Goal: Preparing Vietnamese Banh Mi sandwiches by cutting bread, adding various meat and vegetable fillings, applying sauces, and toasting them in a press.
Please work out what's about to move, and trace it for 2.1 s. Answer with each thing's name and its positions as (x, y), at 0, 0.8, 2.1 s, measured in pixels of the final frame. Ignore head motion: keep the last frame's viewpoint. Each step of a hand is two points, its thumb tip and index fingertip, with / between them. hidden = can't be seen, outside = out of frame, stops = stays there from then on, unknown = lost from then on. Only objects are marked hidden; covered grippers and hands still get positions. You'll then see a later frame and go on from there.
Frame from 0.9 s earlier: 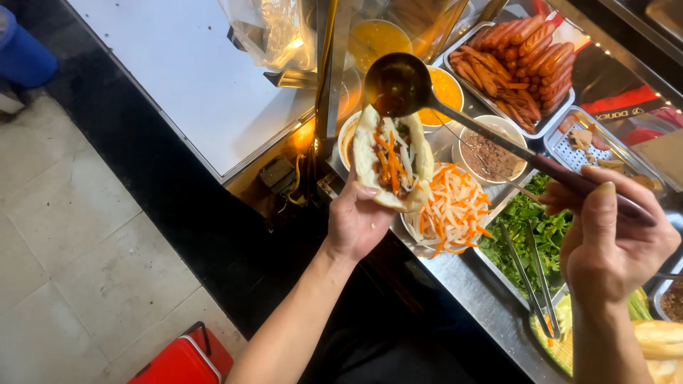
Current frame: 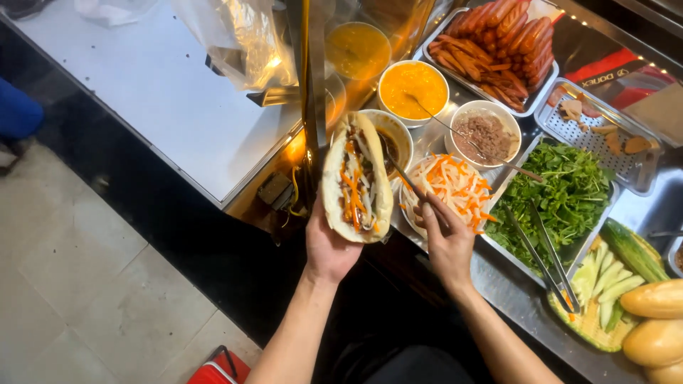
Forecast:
filled banh mi sandwich: (356, 178) (672, 332) outside
metal ladle with dark handle: (409, 182) (468, 207) hidden
left hand: (323, 184)/(346, 162) (677, 342)/(661, 308) outside
right hand: (424, 209)/(427, 192) (634, 381)/outside outside

